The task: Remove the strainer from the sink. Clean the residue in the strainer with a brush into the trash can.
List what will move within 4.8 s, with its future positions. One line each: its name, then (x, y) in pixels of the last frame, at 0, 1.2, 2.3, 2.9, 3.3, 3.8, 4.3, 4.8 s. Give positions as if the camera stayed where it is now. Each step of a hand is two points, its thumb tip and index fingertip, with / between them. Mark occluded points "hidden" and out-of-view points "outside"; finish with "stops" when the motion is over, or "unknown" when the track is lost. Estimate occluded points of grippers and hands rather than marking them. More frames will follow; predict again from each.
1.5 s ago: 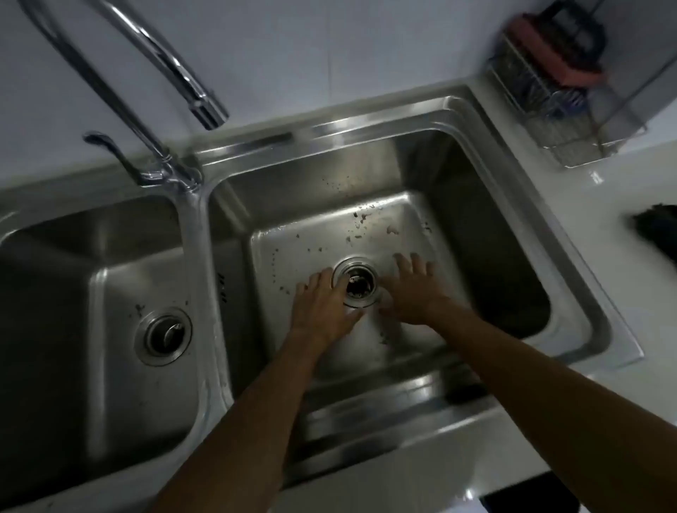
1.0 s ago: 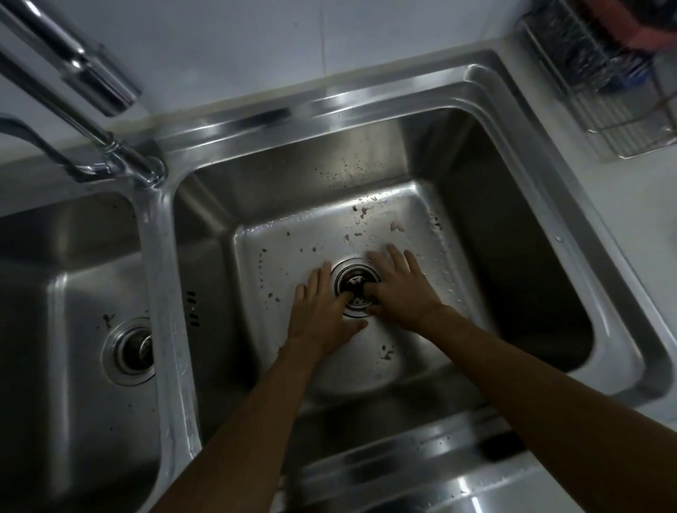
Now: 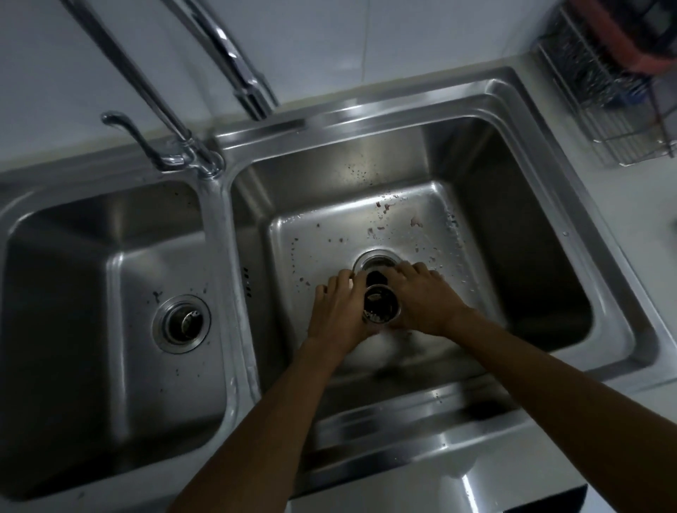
metal sink strainer cup: (184, 323) (185, 323) (148, 312) (268, 266) (339, 267) (423, 289) (410, 300) (412, 297)
left hand: (384, 325)/(365, 271) (182, 344)/(177, 318) (143, 339)/(125, 286) (268, 311)/(262, 246) (352, 311)/(344, 249) (432, 314)/(423, 270) (428, 319)/(413, 277) (459, 313)/(433, 248)
right hand: (384, 327)/(382, 270) (182, 348)/(195, 314) (134, 338)/(135, 283) (261, 320)/(264, 249) (343, 313)/(353, 244) (429, 313)/(437, 266) (428, 315)/(429, 275) (467, 285)/(469, 244)

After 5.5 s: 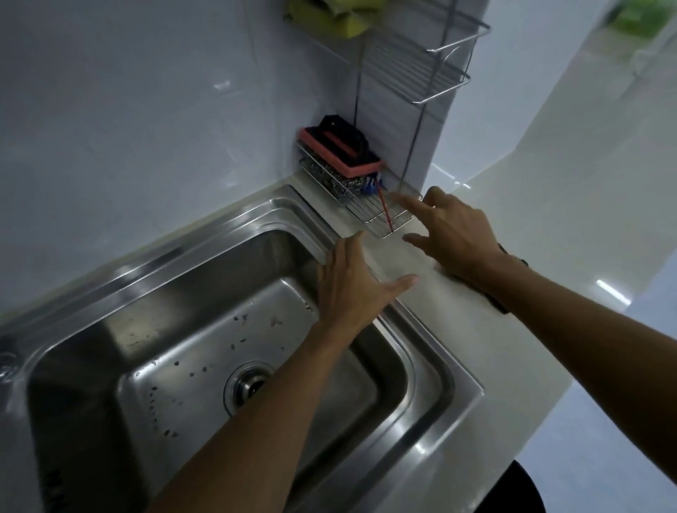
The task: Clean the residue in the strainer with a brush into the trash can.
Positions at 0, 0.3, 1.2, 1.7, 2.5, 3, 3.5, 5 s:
metal sink strainer cup: hidden hidden (250, 426) (237, 421) outside outside (489, 498) (483, 512)
thin red brush: (385, 207) (382, 203) (245, 402) (278, 401) outside outside outside outside
left hand: (416, 275)/(363, 230) (411, 279)/(361, 237) (260, 462)/(229, 401) (252, 445)/(226, 401) outside/(600, 505) outside/(499, 498) outside/(487, 481) outside/(483, 492)
right hand: (405, 237)/(397, 188) (390, 228)/(383, 202) (242, 410)/(243, 396) (278, 399)/(274, 397) outside outside outside outside

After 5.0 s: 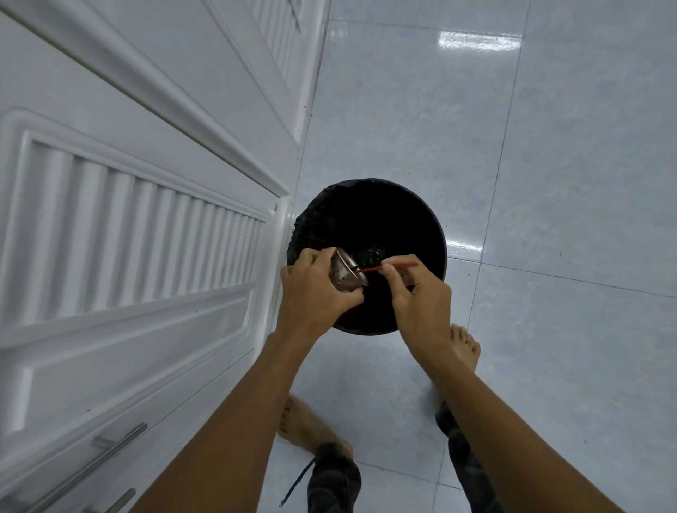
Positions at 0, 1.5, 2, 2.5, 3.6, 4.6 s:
metal sink strainer cup: (347, 271) (335, 284) (339, 287) (332, 286) (332, 283) (340, 283)
thin red brush: (385, 267) (380, 280) (378, 287) (375, 276) (373, 277) (382, 276)
left hand: (363, 288)/(334, 250) (353, 298)/(323, 267) (355, 299)/(325, 268) (352, 301)/(325, 271) (346, 302)/(319, 263) (356, 305)/(327, 267)
right hand: (389, 266)/(385, 261) (389, 278)/(385, 272) (386, 285)/(382, 280) (379, 272)/(375, 273) (384, 280)/(382, 271) (395, 277)/(395, 267)

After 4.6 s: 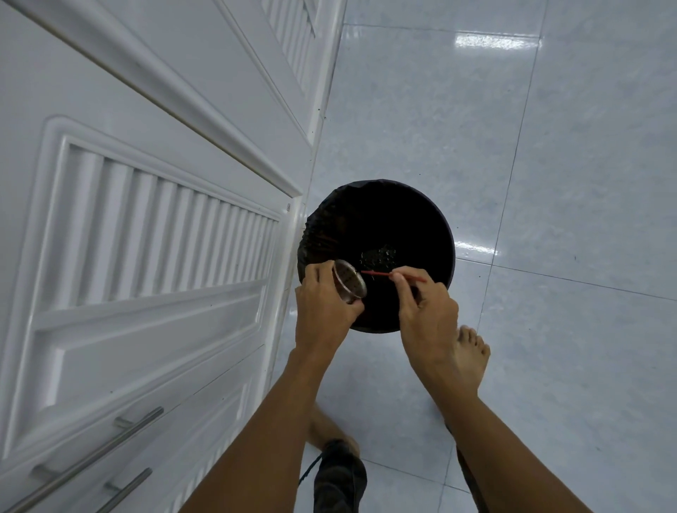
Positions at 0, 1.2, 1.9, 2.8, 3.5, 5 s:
metal sink strainer cup: (348, 281) hidden outside outside outside hidden
metal sink strainer cup: hidden hidden outside outside hidden (386, 273)
thin red brush: (389, 275) hidden hidden hidden hidden (405, 274)

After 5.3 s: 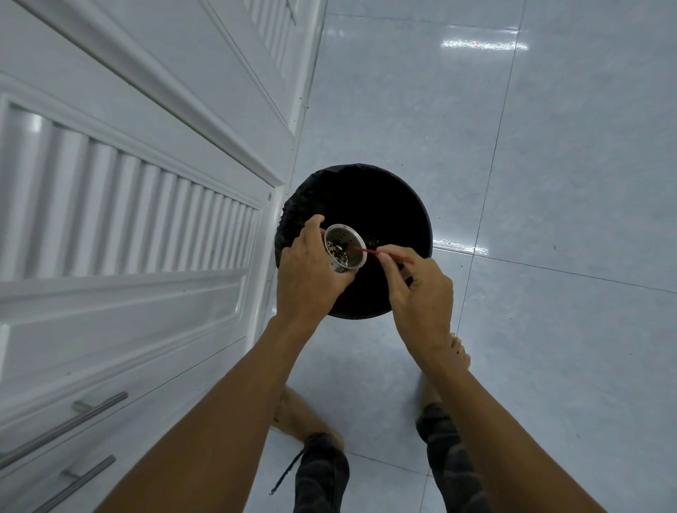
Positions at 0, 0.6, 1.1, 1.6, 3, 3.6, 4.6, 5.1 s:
metal sink strainer cup: (344, 249) (338, 254) (344, 266) (330, 271) (314, 266) (324, 252) (316, 261) (314, 265)
thin red brush: (379, 254) (371, 265) (371, 282) (376, 271) (354, 257) (368, 264) (351, 276) (363, 261)
left hand: (363, 265)/(320, 218) (354, 272)/(321, 235) (359, 284)/(328, 240) (344, 288)/(318, 248) (333, 283)/(305, 246) (349, 273)/(323, 234) (339, 281)/(314, 244) (334, 284)/(309, 248)
right hand: (388, 256)/(385, 245) (378, 271)/(376, 258) (376, 287)/(375, 274) (385, 277)/(384, 265) (364, 257)/(362, 250) (375, 261)/(375, 255) (351, 277)/(350, 266) (371, 264)/(370, 253)

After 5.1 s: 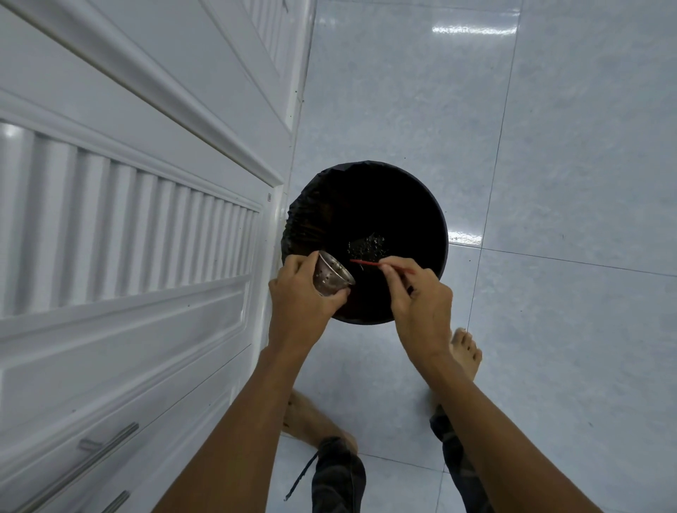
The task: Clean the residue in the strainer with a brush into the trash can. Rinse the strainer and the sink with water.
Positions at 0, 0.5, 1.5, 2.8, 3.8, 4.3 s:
metal sink strainer cup: (332, 274) (338, 273) hidden outside outside outside

